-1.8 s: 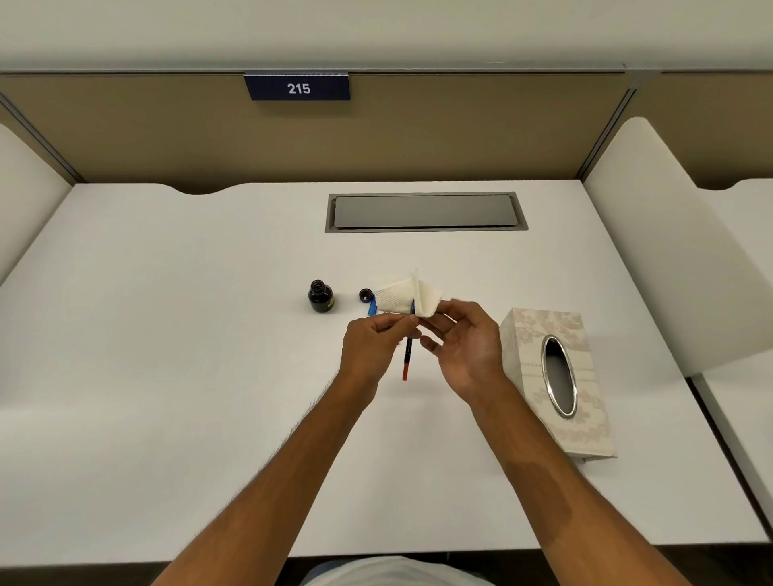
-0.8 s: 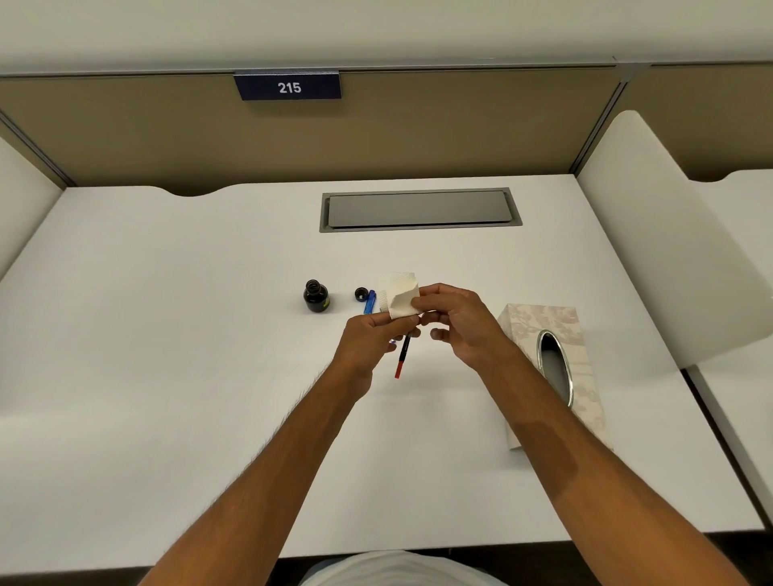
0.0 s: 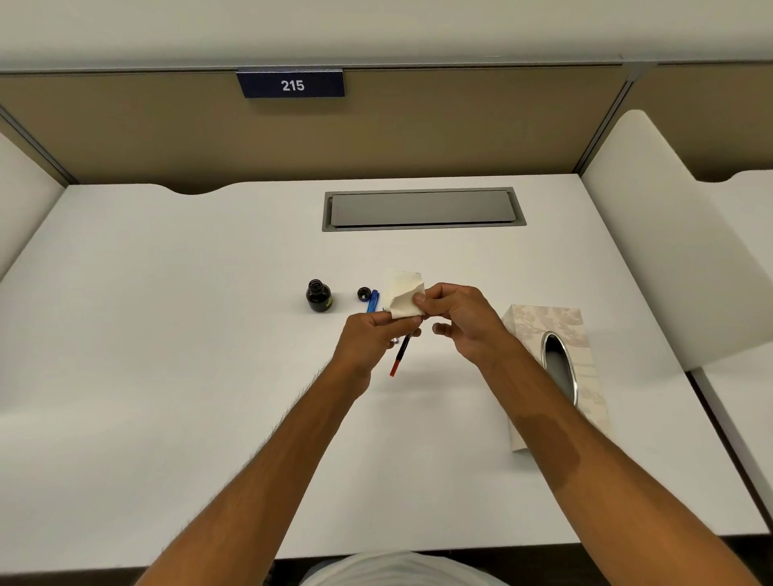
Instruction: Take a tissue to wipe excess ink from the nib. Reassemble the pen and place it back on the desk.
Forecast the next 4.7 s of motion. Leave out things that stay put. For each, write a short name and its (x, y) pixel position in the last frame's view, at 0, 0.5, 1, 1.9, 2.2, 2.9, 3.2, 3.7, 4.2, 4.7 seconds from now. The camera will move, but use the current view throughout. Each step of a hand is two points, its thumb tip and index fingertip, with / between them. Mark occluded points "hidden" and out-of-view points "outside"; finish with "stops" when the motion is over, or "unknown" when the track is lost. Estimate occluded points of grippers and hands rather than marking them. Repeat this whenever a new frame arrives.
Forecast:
white tissue: (406, 295) (425, 277) (415, 285) (406, 288) (404, 286) (400, 285) (424, 271) (388, 321) (377, 335) (352, 349)
fountain pen with blue nib section: (405, 344) (405, 336) (403, 333) (403, 339) (403, 338) (397, 338) (396, 332) (391, 297) (392, 309) (367, 316)
left hand: (417, 319)/(419, 316) (415, 315)/(418, 315) (413, 312)/(416, 312) (411, 314)/(415, 315) (410, 309)/(413, 315) (404, 310)/(409, 314) (399, 310)/(406, 310) (385, 278)/(393, 277) (387, 291)/(390, 293) (363, 294)/(362, 301)
right hand: (413, 301)/(421, 304) (435, 290)/(436, 280) (429, 292)/(422, 287) (416, 298)/(415, 303) (412, 297)/(411, 301) (407, 296)/(407, 299) (431, 276)/(431, 276) (406, 329)/(405, 323) (376, 349)/(397, 334) (401, 339)/(403, 334)

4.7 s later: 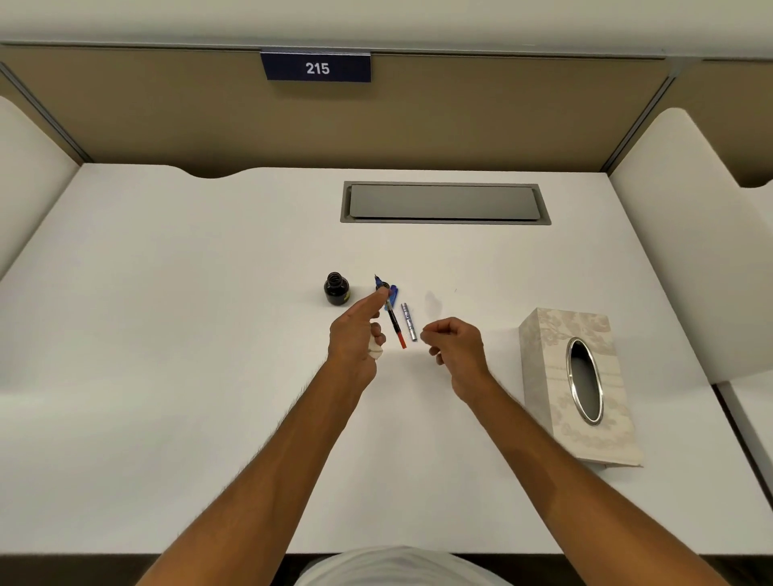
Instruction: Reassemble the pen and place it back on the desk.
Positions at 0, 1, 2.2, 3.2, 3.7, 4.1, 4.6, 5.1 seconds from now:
white tissue: (374, 348) (348, 336) (334, 343) stops
fountain pen with blue nib section: (391, 314) (364, 309) (353, 311) (348, 308) (351, 309) stops
translucent blue-grey pen barrel: (408, 323) (402, 303) (355, 340) (336, 328) (344, 336) (340, 329) (349, 340) (343, 330)
left hand: (388, 292)/(386, 298) (362, 291)/(358, 294) (348, 292)/(345, 293) (345, 299)/(347, 298) (349, 301)/(352, 302) stops
right hand: (422, 339)/(425, 334) (409, 318)/(415, 321) (367, 354)/(374, 355) (354, 341)/(364, 342) (371, 341)/(357, 344) (360, 338)/(362, 341) (376, 333)/(357, 344) (366, 339)/(363, 342)

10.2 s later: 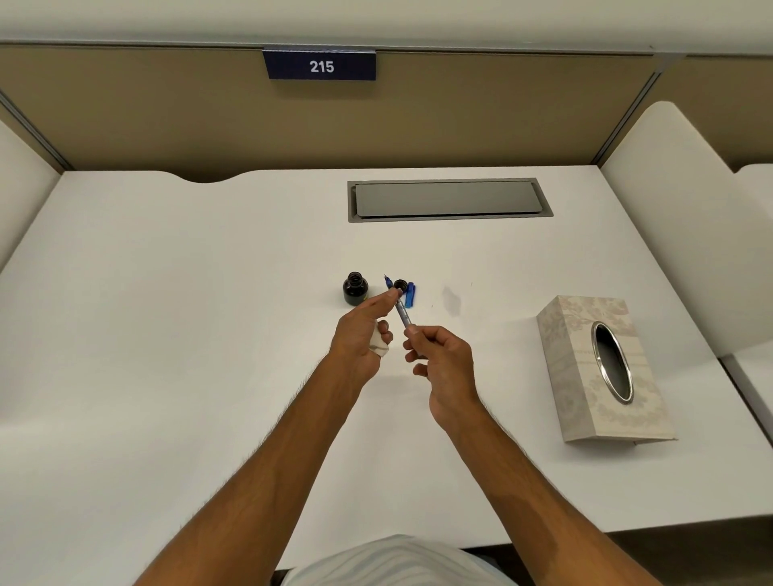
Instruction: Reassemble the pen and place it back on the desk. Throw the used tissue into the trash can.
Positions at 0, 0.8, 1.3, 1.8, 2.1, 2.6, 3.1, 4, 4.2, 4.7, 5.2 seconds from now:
fountain pen with blue nib section: (401, 308) (402, 312) (404, 316) (414, 314) (426, 311) (427, 314) (424, 314) (423, 303) stops
translucent blue-grey pen barrel: (407, 323) (407, 324) (408, 328) (418, 326) (427, 315) (427, 316) (424, 315) hidden hidden hidden hidden
left hand: (399, 298)/(398, 296) (398, 302)/(402, 300) (400, 304)/(406, 305) (399, 294)/(404, 299) (387, 317)/(395, 308) (383, 326)/(394, 315) (381, 325)/(394, 314) (371, 298)/(391, 312) (364, 285)/(381, 303) (360, 281)/(389, 296) (363, 335)/(356, 324)
right hand: (411, 331)/(406, 331) (406, 328)/(407, 333) (407, 331)/(406, 336) (415, 320)/(419, 322) (427, 321)/(428, 327) (427, 316)/(432, 319) (425, 314)/(433, 314) (414, 309)/(421, 301) (381, 328)/(385, 315) (379, 338)/(384, 330) (386, 335)/(393, 334)

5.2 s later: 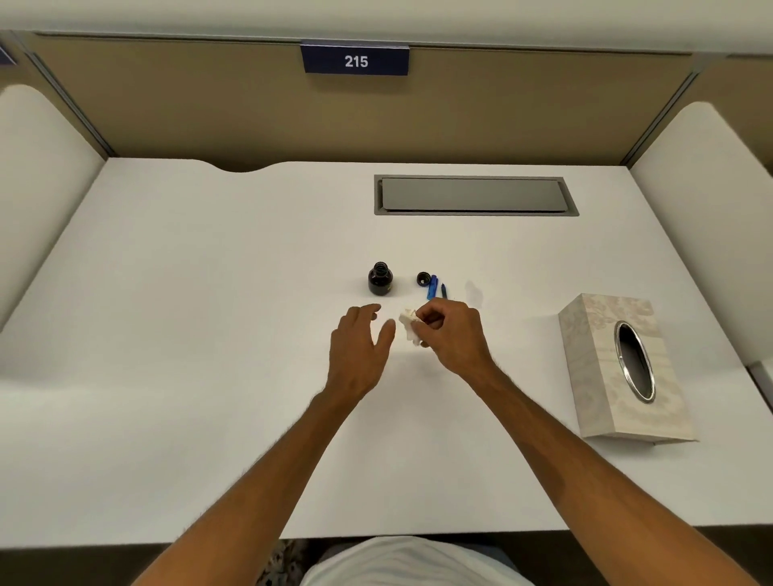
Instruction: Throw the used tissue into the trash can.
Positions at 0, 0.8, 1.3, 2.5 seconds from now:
white tissue: (411, 326) (380, 391) (327, 508) outside
left hand: (389, 321)/(382, 312) (341, 420)/(307, 392) (289, 552)/(237, 525) outside
right hand: (411, 322)/(417, 322) (385, 387)/(386, 389) (334, 500)/(332, 503) outside

